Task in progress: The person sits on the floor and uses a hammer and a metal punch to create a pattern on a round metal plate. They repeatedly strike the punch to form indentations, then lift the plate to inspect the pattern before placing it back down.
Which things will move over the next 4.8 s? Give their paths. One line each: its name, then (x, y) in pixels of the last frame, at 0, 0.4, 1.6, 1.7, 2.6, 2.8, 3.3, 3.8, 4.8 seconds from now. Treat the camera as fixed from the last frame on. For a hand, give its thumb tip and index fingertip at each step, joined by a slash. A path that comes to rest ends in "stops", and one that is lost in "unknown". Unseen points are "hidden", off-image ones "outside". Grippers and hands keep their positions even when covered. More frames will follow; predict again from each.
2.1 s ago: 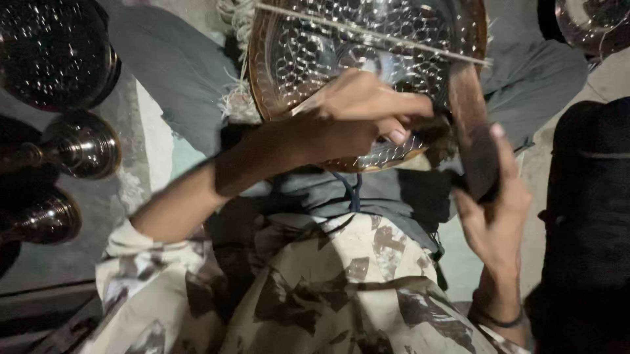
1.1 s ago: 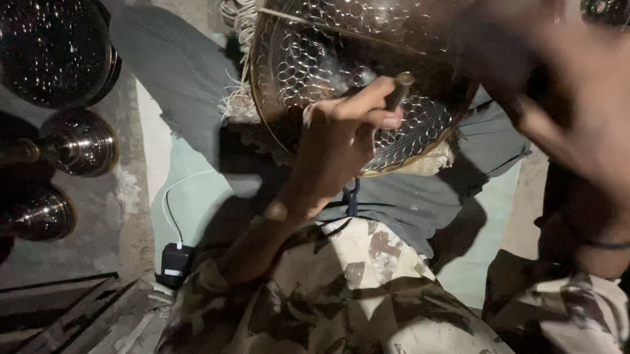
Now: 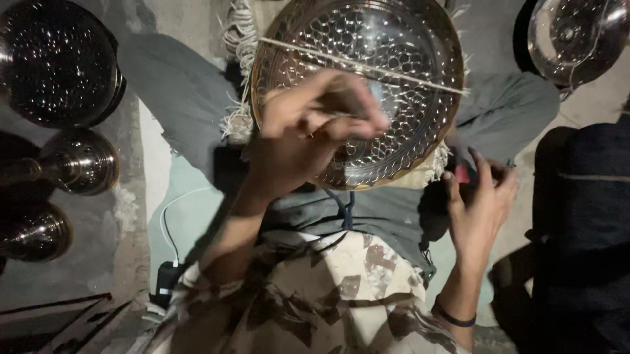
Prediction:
metal punch: (345, 101) (302, 130) (373, 123) (407, 118) (430, 165) (430, 156) (415, 126) (434, 140) (427, 159)
wooden mallet stick with black and red grip: (461, 162) hidden (458, 170) (445, 170) (503, 194) (505, 181) (500, 135) (545, 143) (472, 171)
left hand: (364, 120)/(372, 108) (327, 146)/(321, 130) (396, 142)/(399, 123) (402, 143)/(423, 110) (409, 154)/(442, 152) (409, 156)/(447, 140) (397, 134)/(421, 118) (425, 142)/(452, 125) (410, 153)/(436, 148)
right hand: (450, 176)/(476, 151) (427, 170)/(442, 167) (439, 188)/(464, 162) (414, 189)/(432, 170) (464, 196)/(550, 182) (471, 192)/(518, 160) (506, 167)/(535, 127) (482, 178)/(566, 159) (460, 185)/(504, 160)

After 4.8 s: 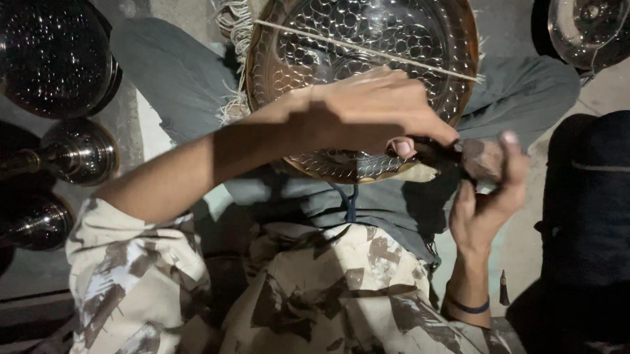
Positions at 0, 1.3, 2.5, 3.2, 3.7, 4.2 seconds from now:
metal punch: (435, 150) (372, 88) (427, 105) (448, 127) (444, 141) (441, 135)
wooden mallet stick with black and red grip: (482, 162) (593, 37) (523, 97) (537, 144) (548, 184) (491, 151)
left hand: (416, 144)/(445, 138) (374, 102)/(372, 95) (401, 110)/(424, 97) (432, 123)/(478, 101) (424, 122)/(467, 122) (435, 129)/(456, 119)
right hand: (469, 176)/(517, 151) (558, 99)/(557, 6) (544, 141)/(529, 70) (470, 148)/(503, 137) (492, 173)/(571, 172) (483, 181)/(508, 149)

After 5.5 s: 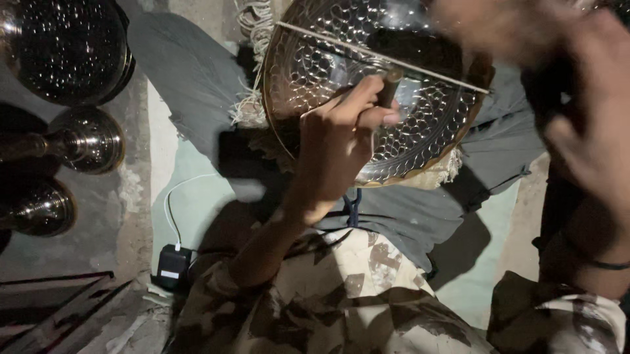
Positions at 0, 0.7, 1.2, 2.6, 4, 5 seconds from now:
metal punch: (389, 88) (390, 85) (414, 92) (445, 134) (397, 84) (372, 85)
wooden mallet stick with black and red grip: (522, 39) (478, 32) (520, 79) (535, 147) (574, 59) (479, 8)
left hand: (378, 96)/(388, 81) (374, 100)/(387, 83) (401, 104)/(402, 94) (427, 131)/(473, 116) (374, 97)/(394, 76) (371, 103)/(375, 95)
right hand: (545, 107)/(542, 13) (548, 90)/outside (550, 121)/(552, 28) (467, 161)/(512, 148) (540, 123)/(565, 52) (503, 74)/(467, 10)

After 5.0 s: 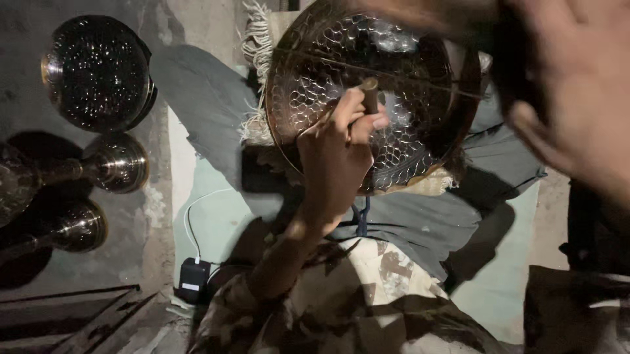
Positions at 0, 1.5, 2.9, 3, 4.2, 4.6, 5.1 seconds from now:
metal punch: (370, 97) (347, 98) (405, 97) (406, 93) (324, 72) (435, 127) (430, 153)
wooden mallet stick with black and red grip: (463, 20) (562, 33) (444, 63) (532, 62) (581, 150) (556, 179) (512, 184)
left hand: (371, 114)/(374, 107) (347, 108)/(355, 105) (394, 109)/(401, 81) (391, 104)/(403, 83) (341, 101)/(339, 77) (421, 131)/(462, 118) (419, 148)/(459, 147)
right hand: (494, 79)/(451, 23) (531, 87)/(584, 33) (539, 135)/(512, 60) (497, 97)/(505, 16) (541, 159)/(601, 110) (486, 189)/(536, 172) (456, 200)/(511, 190)

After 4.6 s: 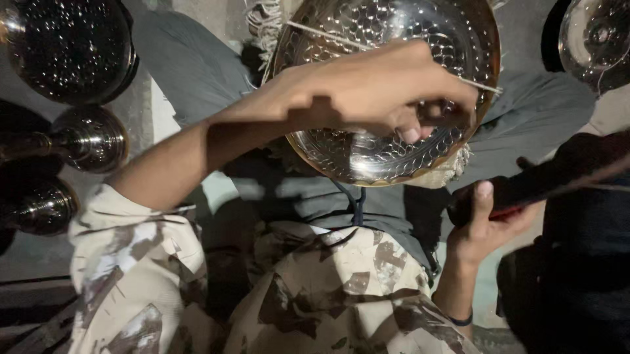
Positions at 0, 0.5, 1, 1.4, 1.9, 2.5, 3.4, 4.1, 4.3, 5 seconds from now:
metal punch: (443, 119) (436, 146) (429, 147) (424, 127) (412, 88) (379, 68) (382, 81) (376, 75) (358, 83) (418, 83)
wooden mallet stick with black and red grip: (551, 177) (506, 180) (533, 193) (562, 170) (573, 95) outside (588, 100) outside outside (561, 103)
left hand: (429, 122)/(472, 112) (426, 140)/(465, 141) (415, 140)/(469, 140) (405, 121)/(451, 111) (374, 97)/(429, 64) (363, 87)/(379, 53) (369, 97)/(389, 65) (364, 95)/(381, 62) (355, 100)/(358, 78) (402, 93)/(430, 69)
right hand: (484, 184)/(532, 169) (451, 193)/(505, 186) (452, 203)/(516, 203) (466, 193)/(536, 158) (519, 149)/outside (507, 63)/outside (521, 120)/(534, 121) (491, 77)/outside (456, 83)/outside (489, 165)/(558, 126)

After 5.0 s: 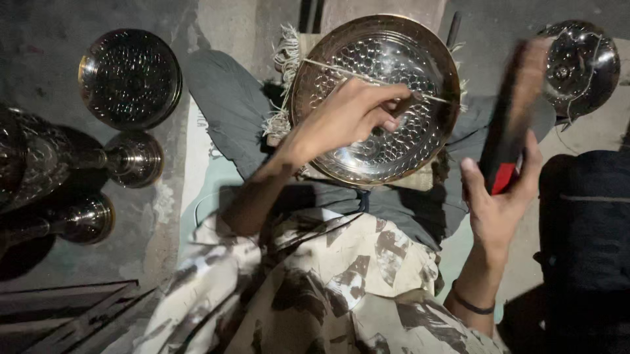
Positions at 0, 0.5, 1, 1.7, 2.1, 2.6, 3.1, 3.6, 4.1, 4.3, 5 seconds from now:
metal punch: (404, 104) (408, 121) (410, 141) (411, 130) (409, 133) (388, 116) (364, 106) (346, 116) (390, 108) (390, 107) (379, 108)
wooden mallet stick with black and red grip: (515, 116) (490, 154) (477, 175) (510, 155) (511, 141) (415, 101) (388, 70) (374, 94) (482, 99) (534, 98) (391, 80)
left hand: (392, 112)/(412, 94) (393, 130)/(413, 111) (383, 135)/(417, 132) (386, 134)/(415, 119) (387, 139)/(413, 120) (360, 121)/(398, 104) (363, 112)/(362, 113) (353, 122)/(350, 118) (373, 115)/(386, 97) (374, 115)/(386, 97) (371, 121)/(372, 113)
right hand: (466, 167)/(518, 135) (467, 182)/(497, 146) (450, 203)/(487, 169) (463, 187)/(517, 164) (462, 180)/(515, 145) (455, 160)/(442, 101) (442, 121)/(415, 53) (453, 118)/(400, 69) (465, 139)/(504, 99) (482, 116)/(528, 73) (451, 113)/(411, 65)

